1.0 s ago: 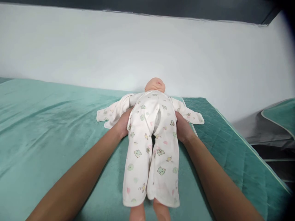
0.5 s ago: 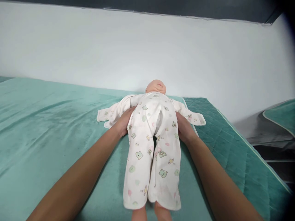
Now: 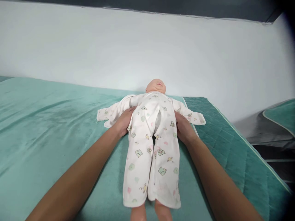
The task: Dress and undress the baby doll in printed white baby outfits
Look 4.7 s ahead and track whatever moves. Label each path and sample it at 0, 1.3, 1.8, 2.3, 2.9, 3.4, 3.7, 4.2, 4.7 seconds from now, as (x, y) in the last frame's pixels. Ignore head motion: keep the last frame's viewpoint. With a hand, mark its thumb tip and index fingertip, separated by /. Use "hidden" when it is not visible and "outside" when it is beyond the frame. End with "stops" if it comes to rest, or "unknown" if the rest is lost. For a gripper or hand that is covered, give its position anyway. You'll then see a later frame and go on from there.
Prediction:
printed white baby pants: (153, 141) (154, 138) (154, 145) (157, 158) (154, 152) (153, 158) (152, 160) (154, 146) (159, 162)
left hand: (141, 109)/(144, 107) (132, 113)/(135, 111) (129, 195)/(134, 183) outside outside outside (129, 203)/(134, 193) (161, 207)/(164, 208) outside
right hand: (172, 110)/(164, 108) (175, 116)/(171, 113) (180, 205)/(175, 190) outside (154, 217)/(145, 214) outside (178, 218)/(164, 209) (181, 211)/(176, 202) outside

